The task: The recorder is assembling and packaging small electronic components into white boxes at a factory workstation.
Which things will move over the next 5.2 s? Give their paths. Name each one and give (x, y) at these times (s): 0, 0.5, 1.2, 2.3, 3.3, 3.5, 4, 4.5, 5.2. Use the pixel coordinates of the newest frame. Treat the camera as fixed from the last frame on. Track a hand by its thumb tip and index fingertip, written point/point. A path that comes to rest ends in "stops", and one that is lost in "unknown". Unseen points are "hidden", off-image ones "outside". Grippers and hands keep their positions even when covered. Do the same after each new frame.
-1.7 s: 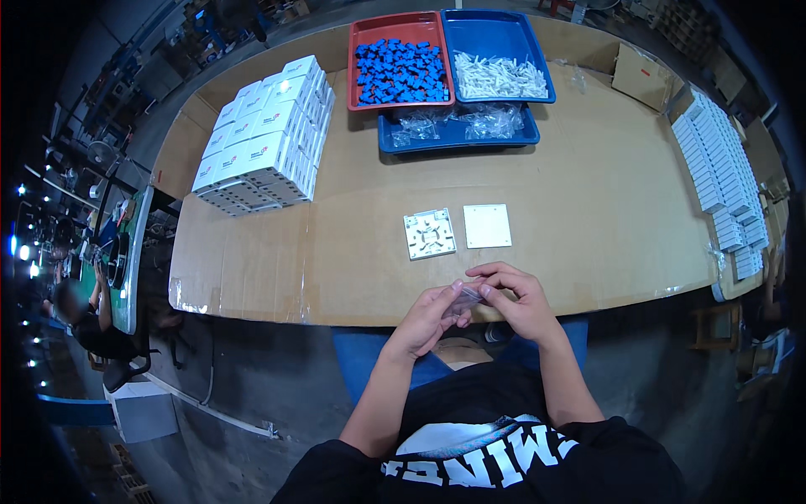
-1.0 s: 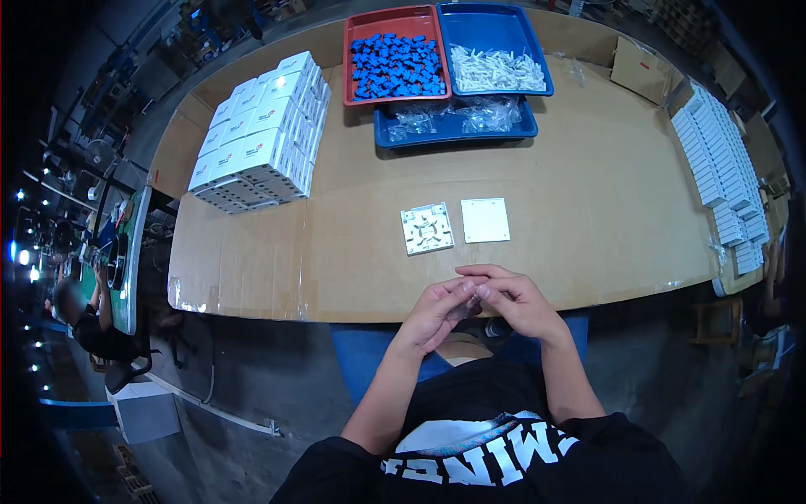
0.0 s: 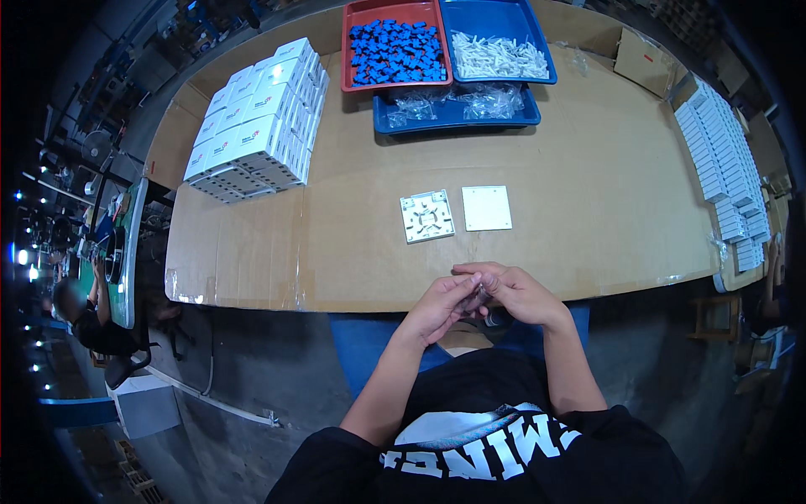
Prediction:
small clear plastic bag: (474, 300) (475, 300) (473, 285) (466, 272) (465, 272) (467, 271) (466, 271) (467, 267) (461, 269)
small metal screw: hidden hidden hidden hidden hidden hidden hidden (509, 18) (490, 216)
left hand: (472, 275)/(487, 287) (473, 273)/(491, 290) (463, 268)/(485, 274) (454, 253)/(484, 260) (455, 253)/(485, 260) (456, 253)/(486, 261) (455, 253)/(485, 260) (455, 249)/(484, 258) (449, 248)/(482, 254)
right hand: (480, 275)/(469, 301) (480, 269)/(473, 309) (488, 251)/(472, 250) (528, 60)/(525, 57) (520, 60)/(520, 59) (519, 60)/(519, 59) (514, 58)/(516, 57) (517, 11)/(508, 15) (494, 212)/(488, 210)

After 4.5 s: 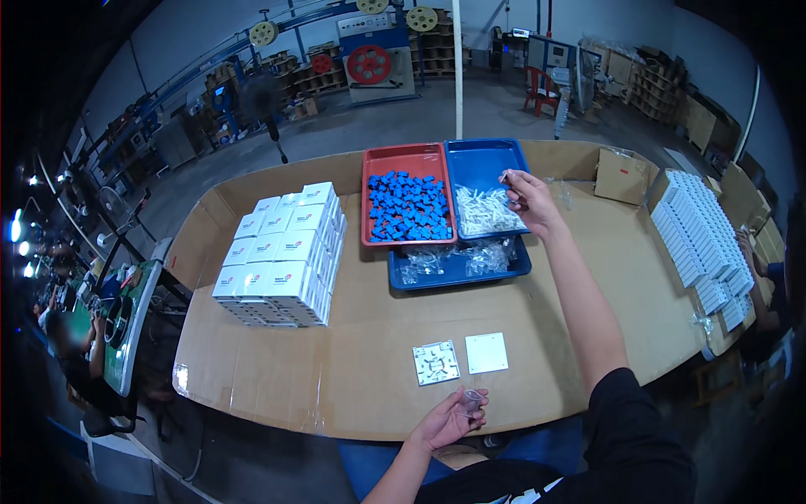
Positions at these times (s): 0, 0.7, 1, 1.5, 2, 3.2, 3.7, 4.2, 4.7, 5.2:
small metal screw: (505, 179) (489, 360) (486, 386) (475, 400) hidden hidden hidden hidden hidden hidden
white plastic wall plug: hidden hidden hidden hidden hidden hidden (500, 205) (510, 244) (489, 395) (479, 409)
right hand: (511, 172)/(504, 175) (492, 357)/(487, 355) (493, 384)/(490, 379) (485, 403)/(480, 401) (469, 403)/(468, 409) (511, 220)/(506, 212) (505, 208)/(502, 204) (512, 246)/(509, 240) (501, 391)/(499, 385) (487, 413)/(479, 411)

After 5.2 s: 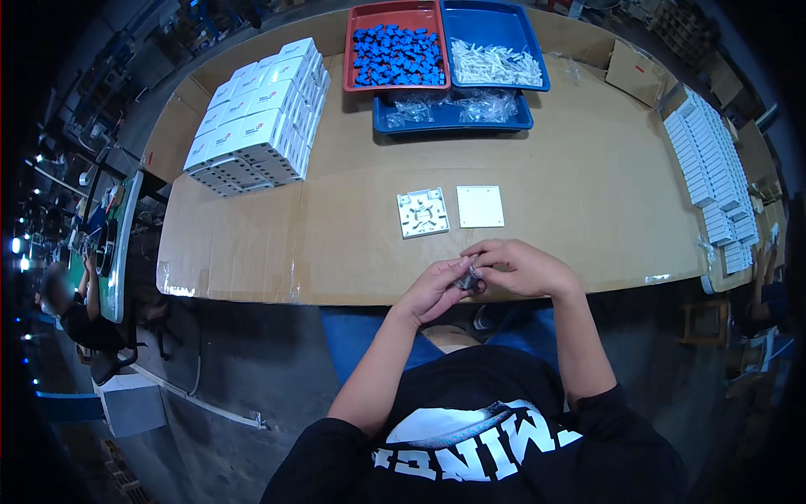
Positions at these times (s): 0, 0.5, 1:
left hand: (461, 258)/(481, 270) (460, 262)/(476, 266) (444, 248)/(478, 255)
right hand: (481, 275)/(471, 272) (467, 279)/(463, 279) (505, 183)/(498, 185)

